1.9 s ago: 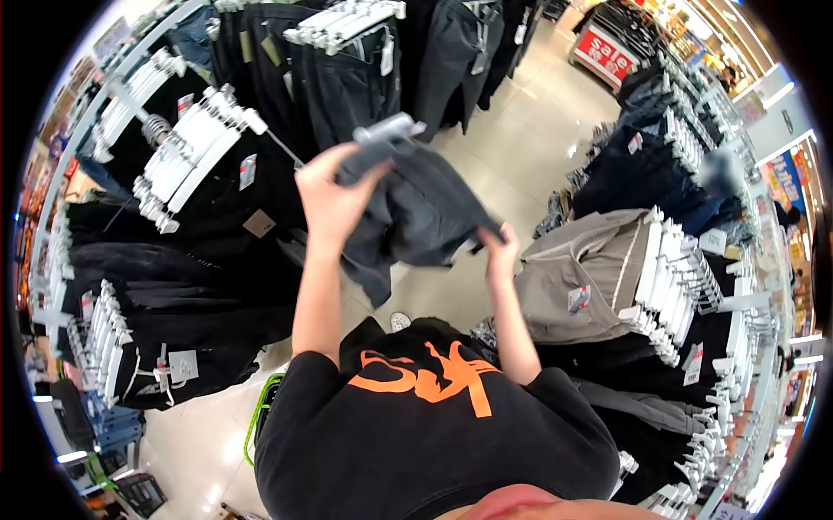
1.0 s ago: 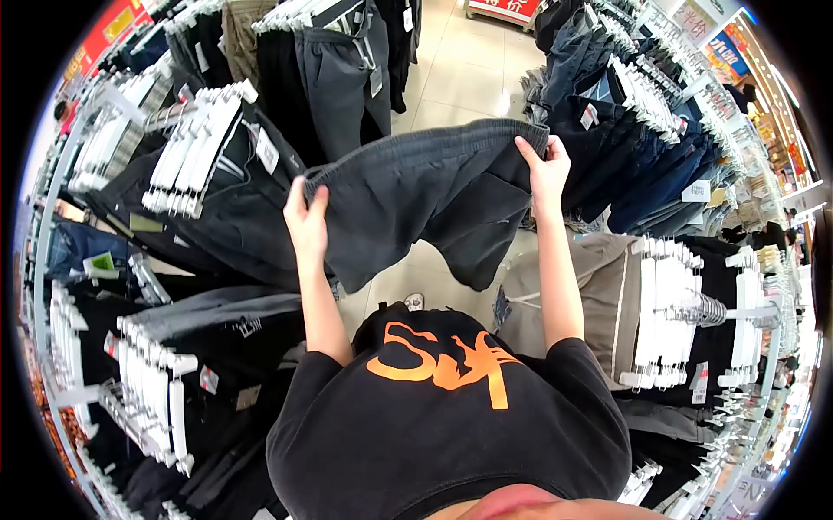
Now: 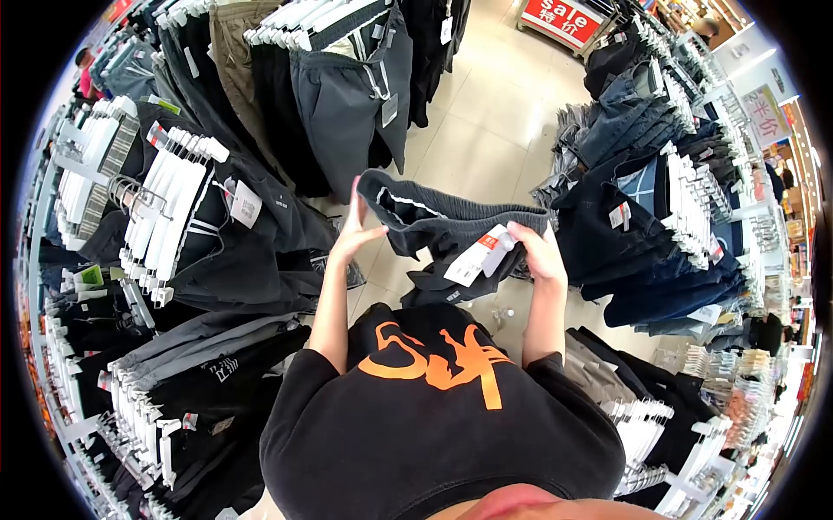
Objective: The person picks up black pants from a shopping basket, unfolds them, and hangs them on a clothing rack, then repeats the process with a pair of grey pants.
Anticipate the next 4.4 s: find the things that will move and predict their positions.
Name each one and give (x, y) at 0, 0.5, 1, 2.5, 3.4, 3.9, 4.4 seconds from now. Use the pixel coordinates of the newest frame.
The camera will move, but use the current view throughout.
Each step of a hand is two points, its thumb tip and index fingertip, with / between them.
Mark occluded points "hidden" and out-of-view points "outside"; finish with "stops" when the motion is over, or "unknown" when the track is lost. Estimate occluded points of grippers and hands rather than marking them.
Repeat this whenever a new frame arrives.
black pants: (445, 244) (455, 174) (386, 217) (262, 332) (245, 252) (239, 250) (226, 253)
left hand: (386, 226)/(361, 184) (393, 171)/(378, 153) (327, 247)/(313, 240) (223, 377)/(220, 378) (212, 316)/(207, 320) (192, 312)/(195, 319) (181, 313)/(179, 315)
right hand: (511, 225)/(505, 221) (540, 140)/(533, 140) (451, 146)/(444, 147) (273, 230)/(275, 223) (261, 178)/(256, 163) (243, 162)/(246, 162) (234, 155)/(234, 151)

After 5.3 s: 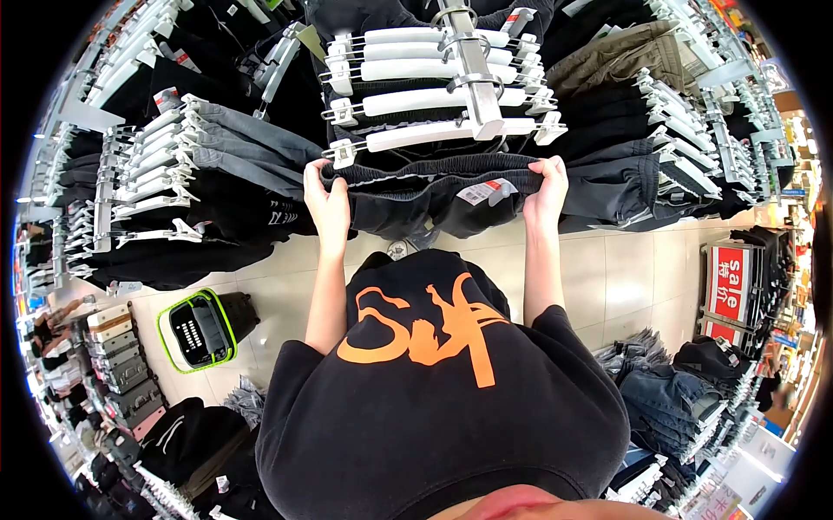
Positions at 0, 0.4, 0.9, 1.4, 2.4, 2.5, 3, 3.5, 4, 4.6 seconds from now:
black pants: (432, 204) (435, 193) (433, 193) (435, 186) stops
left hand: (344, 182)/(332, 167) (341, 176)/(330, 162) (327, 179)/(342, 157) (326, 171)/(331, 160) (348, 157)/(336, 157) (349, 158)/(337, 158) (347, 166)/(339, 161) stops
right hand: (536, 164)/(544, 172) (544, 164)/(553, 175) (553, 154)/(560, 164) (557, 155)/(559, 160) (562, 142)/(566, 143) (562, 143)/(567, 143) (561, 141)/(566, 143) (559, 137)/(563, 140) (557, 137)/(559, 141) (554, 143)/(556, 142)

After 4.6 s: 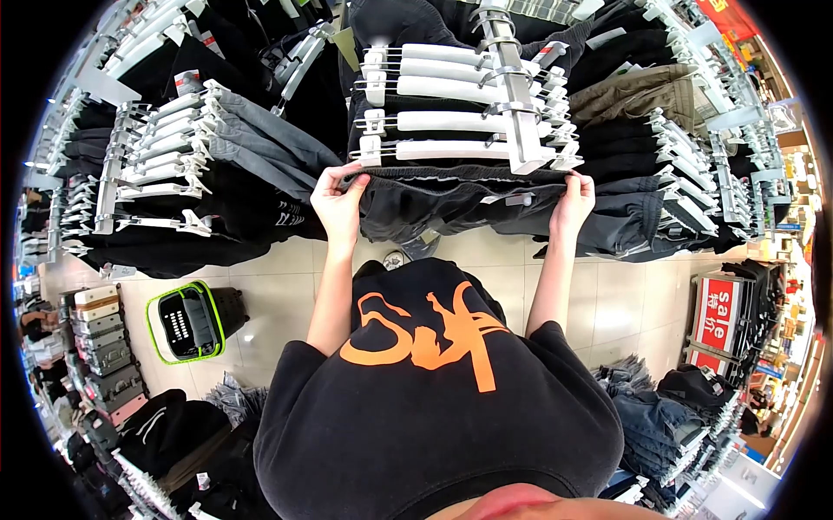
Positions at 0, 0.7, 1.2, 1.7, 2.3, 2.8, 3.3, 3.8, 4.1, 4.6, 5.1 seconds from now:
black pants: (456, 204) (399, 222) (380, 222) (381, 223) (391, 223) (395, 220) (405, 226) (448, 215) (484, 208) (513, 224) (525, 225)
white clip hanger: (471, 151) (469, 156) (461, 160) (445, 161) (439, 169) (449, 163) (454, 162) (462, 183) (489, 175) (525, 175) (556, 174)
left hand: (367, 176)/(356, 167) (372, 191)/(362, 187) (356, 192)/(348, 189) (351, 187)/(344, 183) (340, 178)/(333, 169) (341, 175)/(335, 169) (341, 167)/(338, 158) (340, 161)/(342, 146) (441, 199)/(434, 192) (610, 228)/(596, 192) (611, 218)/(590, 188)
right hand: (569, 175)/(571, 175) (393, 178)/(393, 145) (375, 175)/(397, 150) (362, 178)/(384, 153) (354, 183)/(375, 156) (426, 216)/(437, 196) (445, 246)/(449, 234) (557, 209)/(555, 198) (576, 206)/(570, 196) (587, 212)/(586, 198) (592, 215)/(599, 202)

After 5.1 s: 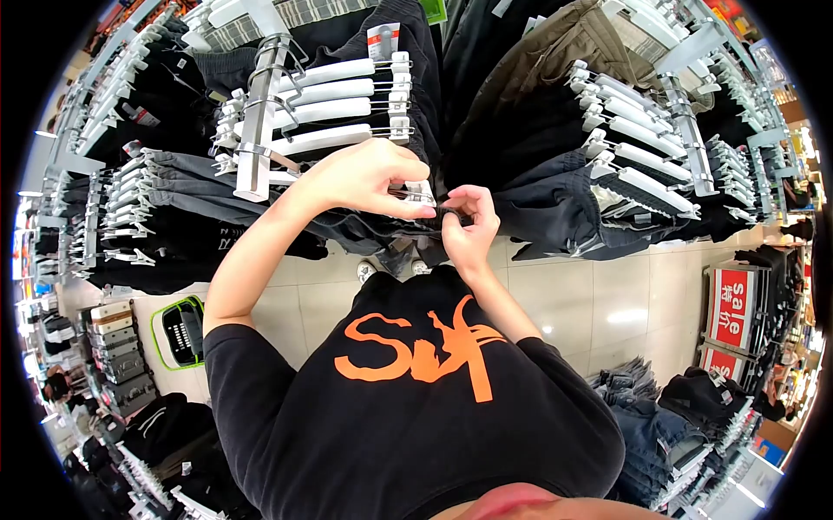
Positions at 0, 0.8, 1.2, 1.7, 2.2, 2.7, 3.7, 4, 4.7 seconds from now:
black pants: (377, 234) (370, 238) (368, 246) (310, 238) (338, 209) (338, 209) hidden hidden hidden
white clip hanger: (325, 182) (314, 193) (313, 197) (281, 201) (277, 201) (277, 201) hidden hidden hidden
left hand: (426, 216)/(395, 184) (421, 222)/(387, 191) (419, 227)/(387, 197) (382, 236)/(374, 210) (316, 404)/(320, 403) (336, 393)/(341, 391) (209, 352)/(212, 350) (212, 340)/(214, 336) (192, 366)/(193, 364)
right hand: (454, 212)/(456, 194) (453, 219)/(456, 205) (445, 216)/(448, 202) (451, 222)/(462, 206) (404, 272)/(407, 269) (266, 342)/(265, 340) (220, 280)/(223, 282) (223, 277)/(225, 279) (168, 311)/(171, 311)

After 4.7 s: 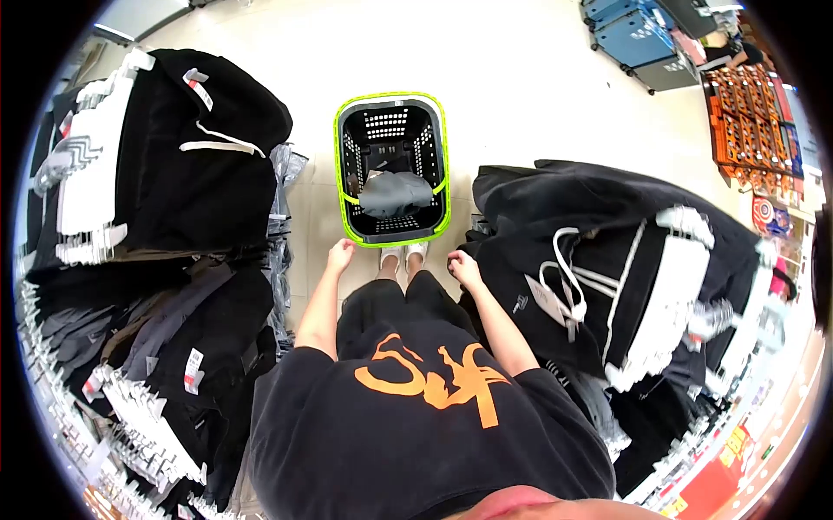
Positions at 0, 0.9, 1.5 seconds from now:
grey pants: (394, 194) (399, 188) (416, 212)
left hand: (350, 248)/(352, 244) (381, 206)/(371, 212) (408, 238)/(401, 231)
right hand: (455, 262)/(451, 256) (443, 211)/(443, 205) (428, 219)/(442, 231)

